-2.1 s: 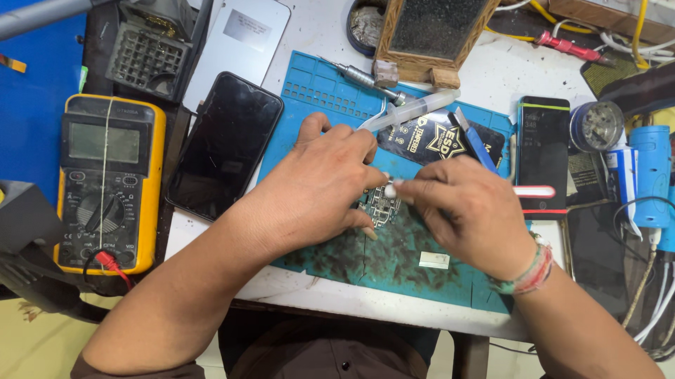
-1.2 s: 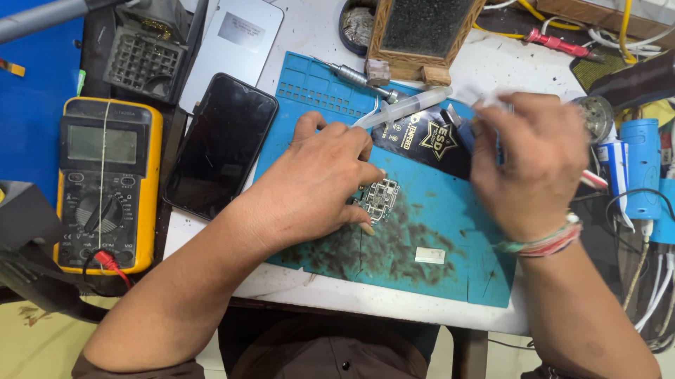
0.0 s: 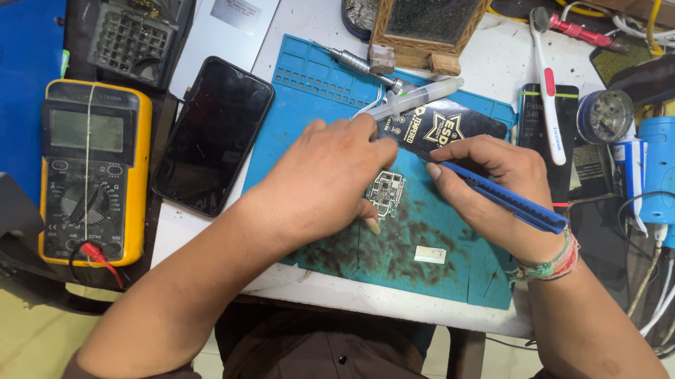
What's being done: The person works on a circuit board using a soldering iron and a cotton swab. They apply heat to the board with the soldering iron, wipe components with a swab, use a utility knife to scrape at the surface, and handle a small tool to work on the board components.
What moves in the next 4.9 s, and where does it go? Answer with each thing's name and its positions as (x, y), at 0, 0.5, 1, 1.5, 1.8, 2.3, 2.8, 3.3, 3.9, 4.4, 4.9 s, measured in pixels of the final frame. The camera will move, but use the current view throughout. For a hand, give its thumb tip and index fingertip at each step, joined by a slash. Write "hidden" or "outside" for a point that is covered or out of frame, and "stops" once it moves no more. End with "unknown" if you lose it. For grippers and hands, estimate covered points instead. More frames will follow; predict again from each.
left hand: (373, 223)/(378, 164) (376, 226)/(382, 177) stops
right hand: (436, 171)/(439, 154) (419, 194)/(422, 190) (415, 193)/(417, 189) (416, 194)/(418, 189) (417, 197)/(418, 193) (419, 199)/(418, 193) (416, 200)/(417, 195) (415, 199)/(417, 194) (415, 195)/(418, 190) (417, 199)/(418, 194) (418, 201)/(417, 196)

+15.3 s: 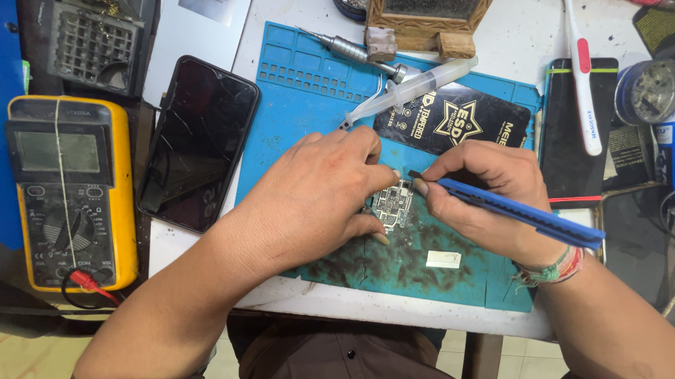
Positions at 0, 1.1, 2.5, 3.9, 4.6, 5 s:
right hand: (425, 191)/(430, 182) (421, 205)/(422, 196) stops

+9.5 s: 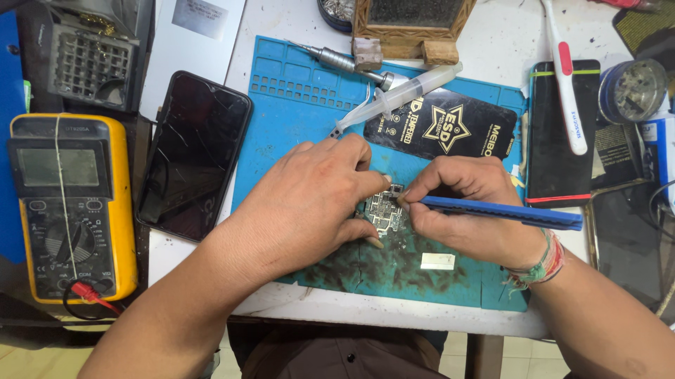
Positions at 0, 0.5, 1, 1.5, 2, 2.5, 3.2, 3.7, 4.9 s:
blue utility knife: (489, 210) (507, 201) (521, 188) (511, 199) (465, 129) (442, 146) (471, 168) stops
silver precision screwdriver: (340, 60) (340, 60) (340, 60) (340, 60) (340, 60) (340, 60) (339, 93) (340, 70) (543, 159)
round blue tin of solder paste: (633, 91) (633, 91) (633, 91) (633, 91) (633, 91) (633, 91) (631, 92) (630, 93) (454, 175)
curved metal tweezers: (340, 125) (340, 125) (340, 125) (340, 125) (340, 125) (337, 146) (337, 157) stops
left hand: (373, 241)/(380, 190) (374, 239)/(379, 186) (374, 237)/(378, 185) (370, 236)/(378, 186) (380, 243)/(381, 181) (356, 149)/(354, 127) (303, 112)/(324, 72) (318, 92)/(327, 53) (442, 250)/(454, 194)
right hand: (413, 208)/(414, 200) (419, 198)/(422, 192) (428, 171)/(437, 165) (424, 178)/(430, 184) (440, 157)/(462, 175) (439, 160)/(457, 154) (623, 101)/(650, 103) (640, 118)/(660, 113) (597, 148)/(546, 141)

